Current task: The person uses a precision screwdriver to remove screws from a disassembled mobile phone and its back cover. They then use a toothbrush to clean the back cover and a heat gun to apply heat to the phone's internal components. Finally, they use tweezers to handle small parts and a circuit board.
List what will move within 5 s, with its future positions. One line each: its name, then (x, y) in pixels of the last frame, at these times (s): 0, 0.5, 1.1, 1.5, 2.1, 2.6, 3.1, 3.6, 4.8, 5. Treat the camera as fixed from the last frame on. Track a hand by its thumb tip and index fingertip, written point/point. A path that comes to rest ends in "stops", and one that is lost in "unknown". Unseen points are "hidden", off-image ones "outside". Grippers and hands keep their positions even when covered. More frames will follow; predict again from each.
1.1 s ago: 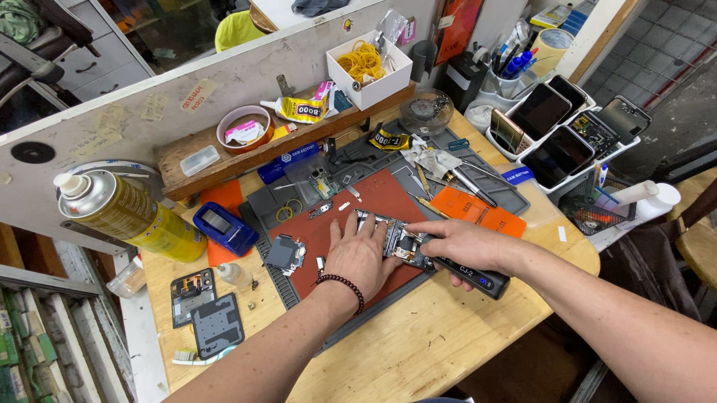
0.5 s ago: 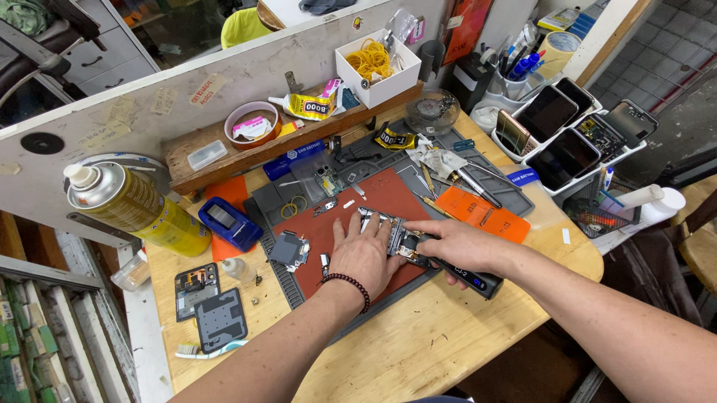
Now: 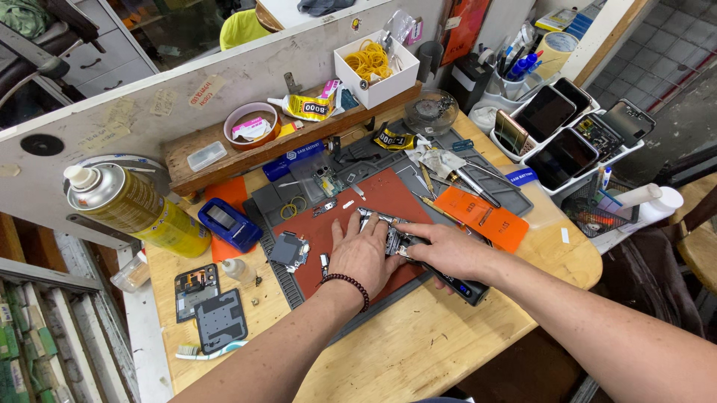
black electric screwdriver: (451, 279) (495, 211) (487, 25) (441, 22) (429, 26) stops
left hand: (401, 260)/(381, 227) (403, 260)/(382, 225) (459, 118)/(447, 120) (431, 117)/(428, 121) (387, 178)/(388, 183) (328, 244)/(336, 250) (306, 291)/(309, 290) (330, 311)/(326, 302) (324, 290)/(325, 291) (325, 290)/(325, 291)
right hand: (405, 252)/(396, 226) (464, 195)/(472, 181) (480, 11)/(443, 42) (427, 15)/(403, 55) (447, 35)/(418, 45) (399, 186)/(397, 186) (369, 232)/(375, 232) (350, 210)/(356, 207) (328, 264)/(330, 248) (326, 264)/(331, 248)

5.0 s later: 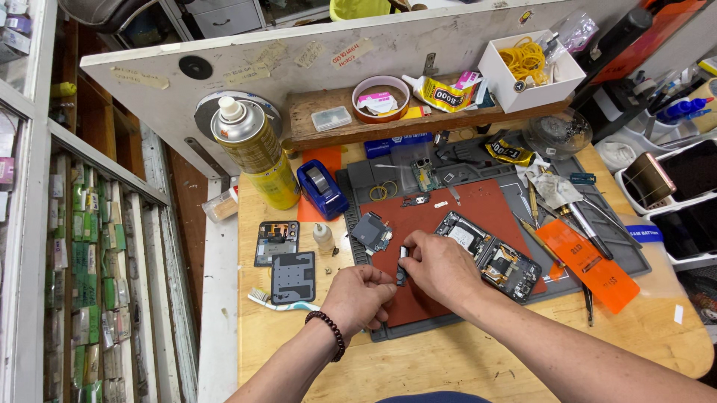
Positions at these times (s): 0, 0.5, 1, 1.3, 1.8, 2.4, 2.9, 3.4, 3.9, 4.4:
small green circuit board: (423, 175) (423, 175) (423, 175) (423, 173) (423, 171) (437, 210) (447, 212) (446, 211) (439, 196) (428, 200)
small clear plastic bag: hidden hidden hidden hidden (411, 163) (428, 171) (432, 170) (427, 168) hidden hidden
left hand: (394, 288)/(391, 287) (397, 274)/(396, 275) (402, 268)/(402, 270) (405, 263)/(405, 266) (388, 214)/(396, 218) (415, 169)/(443, 203) (416, 175)/(444, 199) (417, 193)/(439, 205) (413, 193)/(422, 198) (403, 195)/(402, 207)
right hand: (402, 262)/(410, 247) (426, 203)/(422, 186) (426, 193)/(439, 184) (414, 194)/(437, 183) (430, 192)/(436, 171) (455, 214)/(444, 187) (460, 213)/(448, 188) (456, 213)/(443, 181) (587, 192)/(592, 184) (538, 203)/(540, 199)

